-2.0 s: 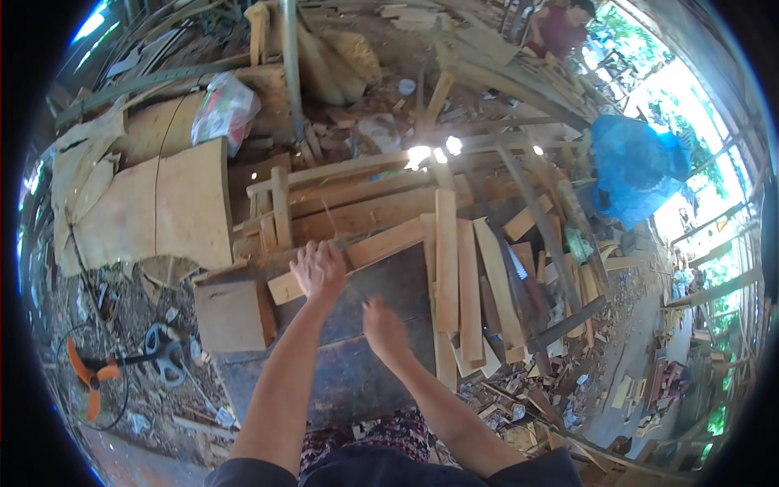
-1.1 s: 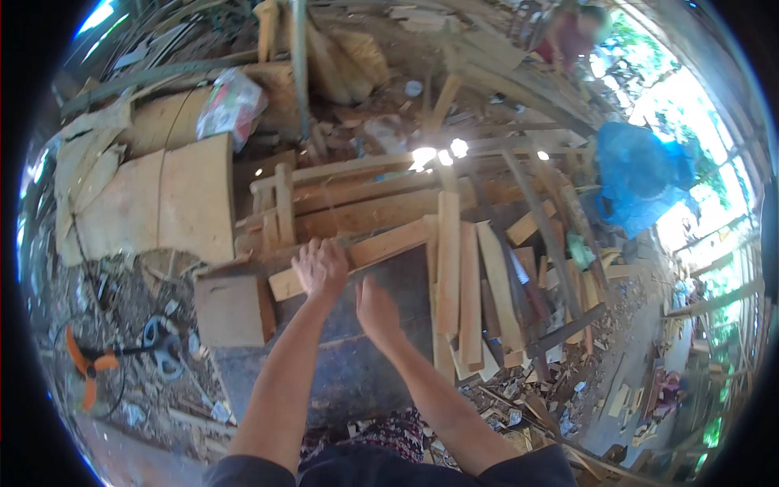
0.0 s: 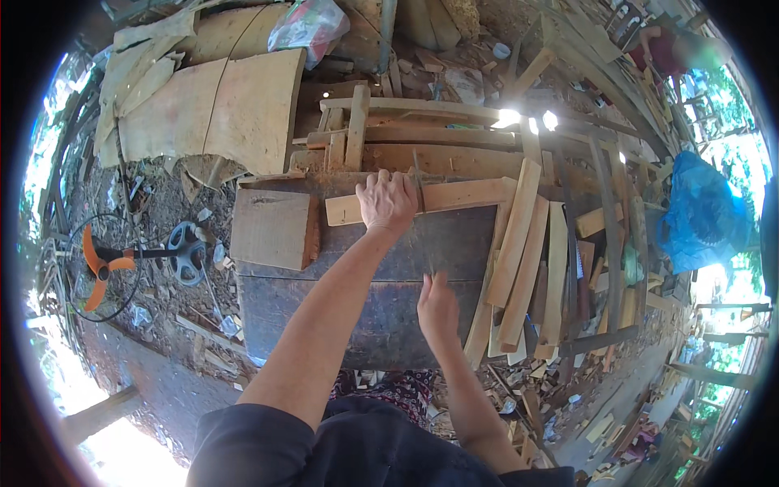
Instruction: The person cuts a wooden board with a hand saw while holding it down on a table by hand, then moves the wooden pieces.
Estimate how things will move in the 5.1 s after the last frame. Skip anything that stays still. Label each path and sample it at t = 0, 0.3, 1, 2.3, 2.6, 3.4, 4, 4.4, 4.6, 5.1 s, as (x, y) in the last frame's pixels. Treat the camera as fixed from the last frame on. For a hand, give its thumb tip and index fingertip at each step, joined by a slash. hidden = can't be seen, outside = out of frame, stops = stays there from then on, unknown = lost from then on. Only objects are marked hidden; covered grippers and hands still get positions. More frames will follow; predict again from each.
thin metal hand saw blade: (424, 213) (422, 180) (431, 190) (433, 177) (433, 221) (430, 199) (443, 261) (464, 289) (474, 267) (438, 209)
light wooden board with saw cut: (417, 200) (423, 199) (429, 199) (433, 200) (424, 199) (426, 199) (428, 199) (429, 206) (434, 213) (420, 195)
left hand: (406, 179)/(400, 185) (412, 179)/(405, 186) (416, 180)/(409, 185) (417, 178)/(410, 184) (410, 179)/(405, 186) (414, 179)/(409, 187) (414, 177)/(409, 184) (425, 198)/(415, 191) (429, 222)/(420, 195) (409, 205)/(411, 184)
right hand: (427, 267)/(434, 272) (432, 249)/(438, 252) (432, 259)/(439, 265) (435, 244)/(442, 247) (432, 276)/(438, 278) (434, 258)/(440, 262) (440, 325)/(447, 330) (453, 357)/(458, 359) (459, 337)/(463, 343) (443, 278)/(450, 283)

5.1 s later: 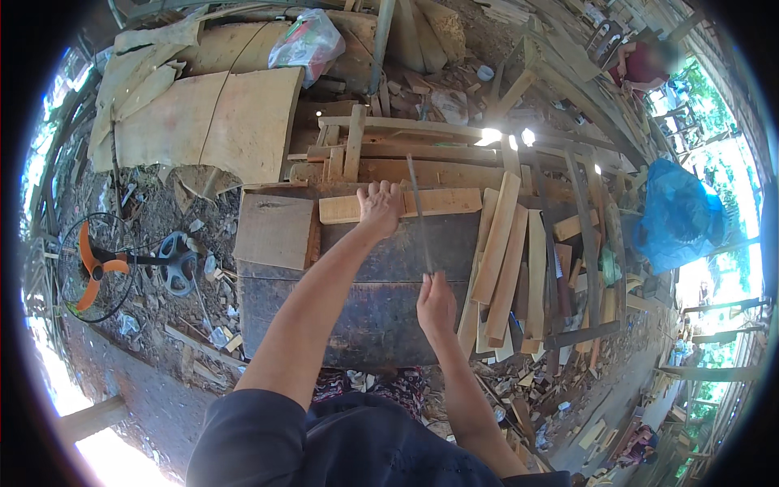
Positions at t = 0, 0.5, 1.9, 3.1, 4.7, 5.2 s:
thin metal hand saw blade: (420, 215) (405, 207) (406, 187) (397, 199) (408, 202) (410, 185)
right hand: (427, 277)/(433, 282) (413, 263)/(420, 268) (414, 243)/(419, 247) (407, 248)/(412, 252) (411, 254)/(415, 260) (413, 238)/(417, 244)

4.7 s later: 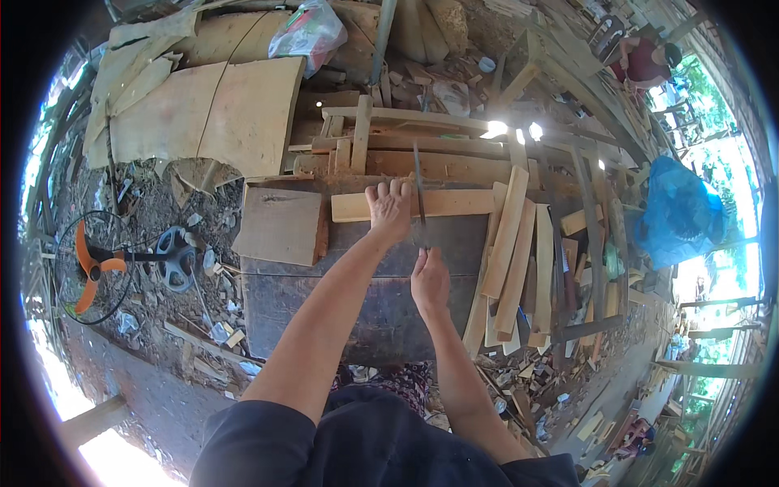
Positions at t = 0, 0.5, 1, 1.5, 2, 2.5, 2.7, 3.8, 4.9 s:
thin metal hand saw blade: (420, 195) (422, 178) (419, 165) (431, 241) (468, 293) (432, 268) (407, 263) (443, 275) (425, 178)
left hand: (402, 213)/(405, 192) (404, 209)/(408, 189) (406, 207)/(408, 185) (401, 203)/(403, 185) (406, 203)/(403, 171) (440, 278)/(440, 270) (417, 277)/(417, 271) (451, 297)/(444, 296) (413, 213)/(403, 182)
right hand: (423, 248)/(427, 254) (424, 232)/(429, 238) (425, 217)/(430, 223) (442, 301)/(447, 307) (461, 369)/(462, 377) (447, 345)/(435, 359) (436, 338)/(424, 351) (459, 332)/(458, 340) (436, 235)/(439, 241)

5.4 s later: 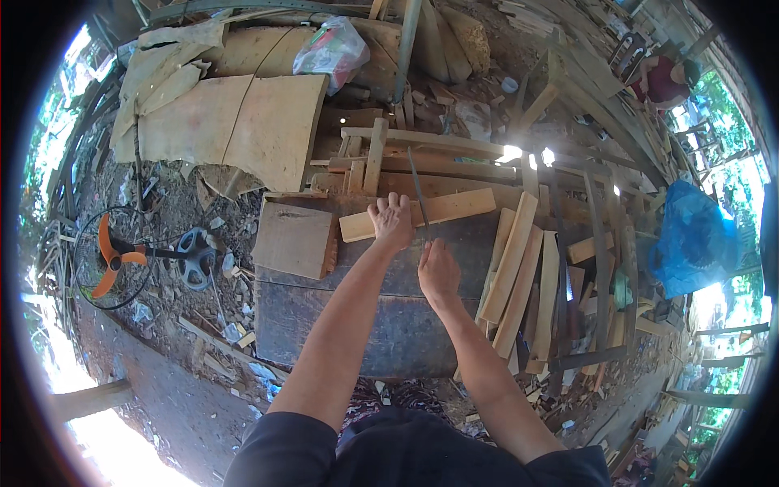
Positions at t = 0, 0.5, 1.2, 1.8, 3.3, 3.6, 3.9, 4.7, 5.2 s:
thin metal hand saw blade: (420, 197) (420, 198) (423, 214) (413, 205) hidden hidden hidden (540, 270) (418, 224)
light wooden board with saw cut: (419, 213) (419, 214) (422, 218) (423, 211) (417, 216) (426, 221) (458, 229) (477, 259) (477, 259)
square brown wooden block: (295, 240) (295, 240) (295, 240) (295, 240) (302, 246) (308, 257) (309, 256) (347, 241) (362, 233)
left hand: (409, 226)/(405, 205) (411, 226)/(406, 204) (409, 228)/(408, 207) (409, 223)/(409, 202) (308, 271)/(273, 253) (316, 290)/(280, 275) (315, 289)/(281, 274) (349, 273)/(313, 252) (387, 223)/(361, 196)
right hand: (428, 243)/(434, 248) (426, 237)/(433, 244) (429, 251)/(436, 254) (437, 267)/(443, 274) (392, 234)/(410, 216) (381, 230)/(402, 214) (433, 274)/(440, 259) (528, 303)/(533, 303) (425, 288)/(428, 287)

